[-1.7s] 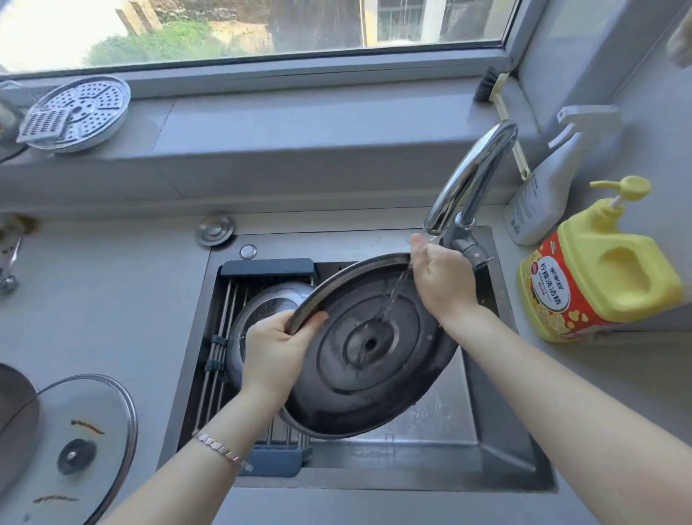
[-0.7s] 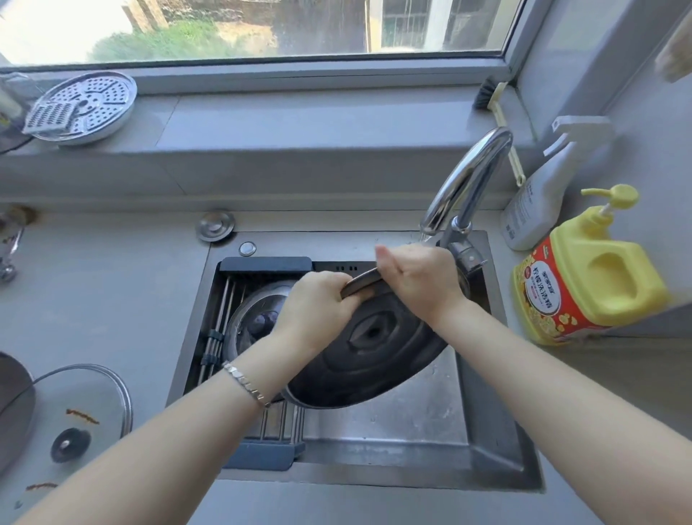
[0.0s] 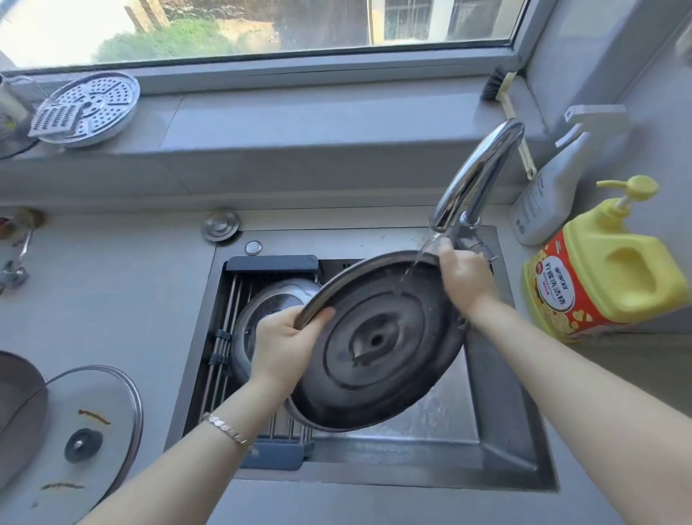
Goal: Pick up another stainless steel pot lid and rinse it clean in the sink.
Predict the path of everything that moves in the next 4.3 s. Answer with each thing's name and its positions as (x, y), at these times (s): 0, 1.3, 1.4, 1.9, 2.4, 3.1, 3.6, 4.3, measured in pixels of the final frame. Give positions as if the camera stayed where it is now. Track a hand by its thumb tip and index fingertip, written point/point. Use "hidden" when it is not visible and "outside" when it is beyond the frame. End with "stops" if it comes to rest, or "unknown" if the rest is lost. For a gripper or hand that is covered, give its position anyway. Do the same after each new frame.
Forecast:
large stainless steel pot lid with black knob: (376, 340) (446, 338) (438, 347) (394, 334) (405, 329) (397, 341) (393, 338) (383, 302)
left hand: (330, 307)/(307, 338) (431, 286)/(430, 294) (431, 270)/(442, 288) (362, 290)/(371, 293) (328, 267)/(361, 289) (370, 284)/(366, 331) (356, 283)/(357, 328) (293, 277)/(333, 294)
right hand: (442, 236)/(437, 277) (468, 263)/(475, 285) (442, 274)/(438, 281) (379, 343)/(372, 296) (338, 321)/(330, 278) (413, 242)/(403, 258) (414, 239)/(413, 248) (328, 344)/(312, 311)

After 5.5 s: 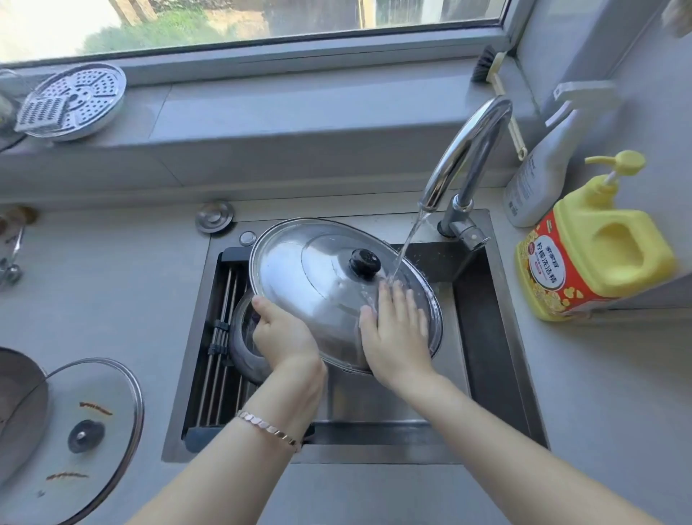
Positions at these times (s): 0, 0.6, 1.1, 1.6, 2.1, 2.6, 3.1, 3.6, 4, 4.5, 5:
large stainless steel pot lid with black knob: (346, 292) (382, 329) (378, 324) (386, 332) (409, 285) (350, 313) (385, 322) (363, 326) (348, 335) (382, 335) (323, 359)
left hand: (254, 293)/(272, 305) (276, 287)/(307, 303) (271, 277)/(307, 297) (288, 285)/(317, 304) (317, 297)/(344, 315) (274, 257)/(283, 293) (377, 263)/(361, 284) (353, 273)/(340, 286) (333, 261)/(327, 293) (233, 354)/(241, 362) (175, 376)/(182, 379)
right hand: (369, 304)/(386, 276) (438, 268)/(438, 255) (410, 254)/(403, 231) (437, 275)/(444, 275) (456, 222)/(462, 211) (421, 300)/(411, 311) (473, 259)/(467, 238) (434, 284)/(439, 273) (361, 305)/(355, 306) (387, 313)/(380, 316) (322, 322)/(333, 319)

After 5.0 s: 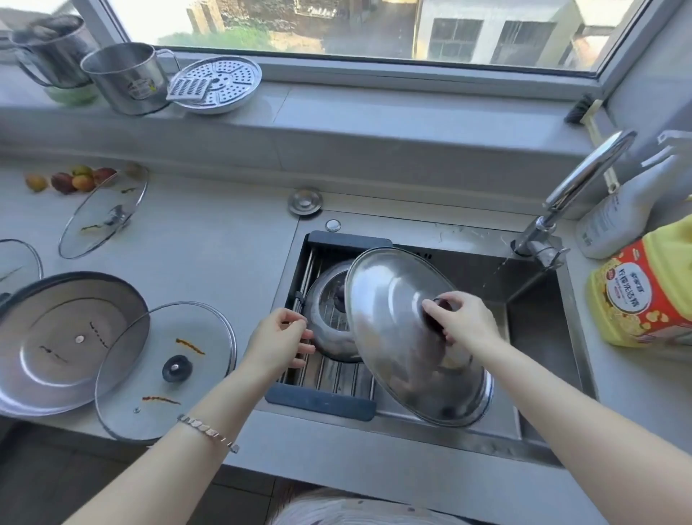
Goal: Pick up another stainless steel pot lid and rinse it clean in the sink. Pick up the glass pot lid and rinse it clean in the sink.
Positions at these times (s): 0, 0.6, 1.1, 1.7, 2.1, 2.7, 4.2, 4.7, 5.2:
large stainless steel pot lid with black knob: (415, 336) (366, 315) stops
glass pot lid with steel rim and black knob: (166, 371) (166, 371) (166, 371) (166, 371) (176, 373) (244, 307) (485, 286) (487, 290) (511, 288)
chrome faucet handle: (550, 257) (550, 257) (550, 257) hidden hidden hidden (564, 248) (570, 246) (577, 244)
left hand: (299, 319)/(308, 322) (262, 328)/(267, 329) (288, 314)/(296, 315) (234, 316)/(241, 315) (140, 318)/(148, 318) (203, 257)/(209, 274) (432, 242)/(446, 268) (436, 245)/(447, 270) (452, 245)/(467, 268)
right hand: (424, 301)/(430, 302) (326, 301)/(341, 288) (343, 320)/(353, 302) (290, 304)/(293, 305) (216, 326)/(223, 340) (296, 272)/(293, 280) (570, 264)/(562, 263) (542, 255)/(532, 235) (467, 286)/(458, 256)

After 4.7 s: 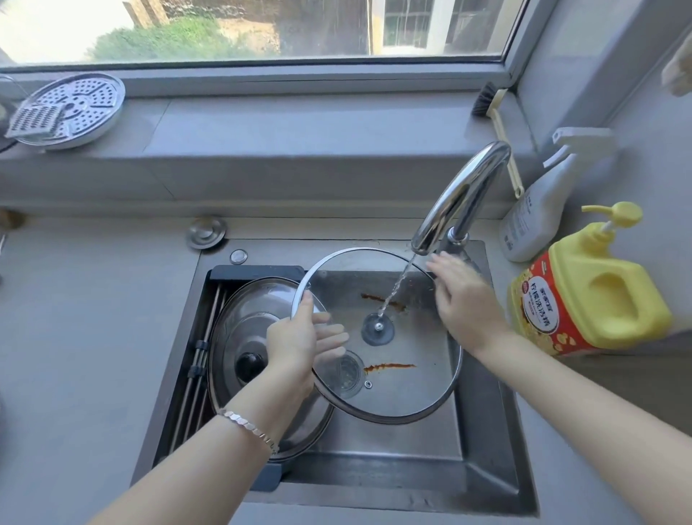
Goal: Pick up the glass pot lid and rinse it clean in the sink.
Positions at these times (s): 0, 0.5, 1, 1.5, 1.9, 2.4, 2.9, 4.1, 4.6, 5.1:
glass pot lid with steel rim and black knob: (377, 334) (394, 337) (412, 355) (395, 362) (383, 326) (396, 337) (348, 293) (367, 314) (378, 334) (387, 342)
left hand: (311, 291)/(331, 318) (322, 295)/(344, 319) (332, 307)/(355, 334) (322, 311)/(344, 341) (309, 294)/(333, 322) (319, 301)/(341, 328) (275, 273)/(299, 298) (341, 301)/(338, 311) (312, 305)/(334, 327) (320, 299)/(333, 323)
right hand: (439, 283)/(429, 260) (333, 349)/(340, 300) (345, 328)/(351, 269) (367, 318)/(371, 267) (383, 293)/(425, 252) (370, 294)/(388, 244) (374, 364)/(378, 328) (411, 384)/(406, 372) (377, 295)/(412, 263) (378, 300)/(396, 253)

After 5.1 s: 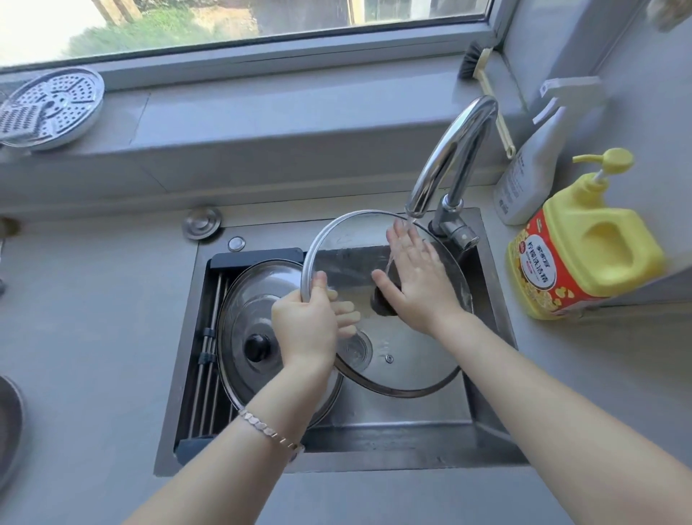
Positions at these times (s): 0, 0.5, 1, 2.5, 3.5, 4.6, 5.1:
glass pot lid with steel rim and black knob: (387, 303) (356, 267) (423, 308) (423, 311) (409, 300) (354, 263) (361, 264)
left hand: (319, 271)/(334, 294) (297, 245)/(312, 266) (337, 255)/(359, 290) (382, 271)/(408, 299) (337, 265)/(375, 278) (279, 258)/(325, 267) (281, 254)/(328, 267)
right hand: (377, 269)/(391, 223) (349, 369)/(350, 357) (362, 288)/(355, 233) (393, 239)/(400, 222) (341, 249)/(348, 217) (373, 278)/(399, 238) (379, 290)/(384, 248)

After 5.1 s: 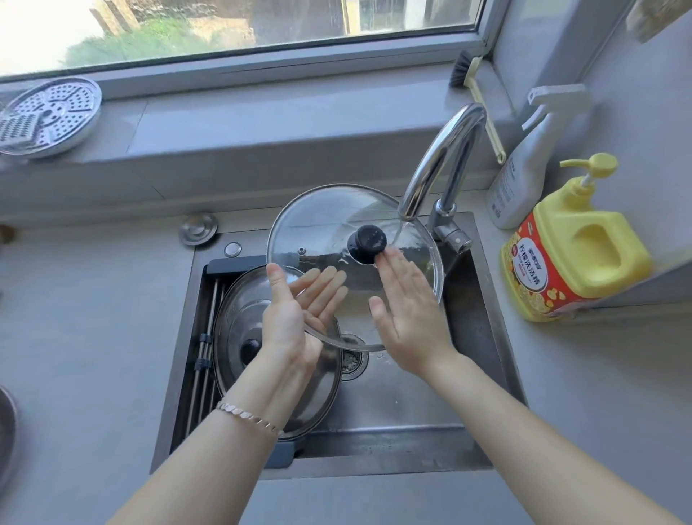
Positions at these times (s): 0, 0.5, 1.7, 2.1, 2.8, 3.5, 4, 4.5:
glass pot lid with steel rim and black knob: (355, 267) (378, 342) (366, 323) (380, 318) (414, 280) (360, 319) (350, 312) (354, 301)
left hand: (276, 258)/(322, 271) (301, 289)/(330, 323) (324, 266)/(339, 303) (297, 273)/(326, 300) (374, 265)/(377, 261) (317, 262)/(327, 283) (292, 265)/(304, 287) (306, 255)/(316, 274)
right hand: (373, 293)/(377, 252) (403, 282)/(391, 250) (341, 231)/(371, 255) (390, 217)/(398, 248) (465, 285)/(475, 302) (365, 264)/(363, 273) (368, 270)/(365, 271) (370, 252)/(369, 267)

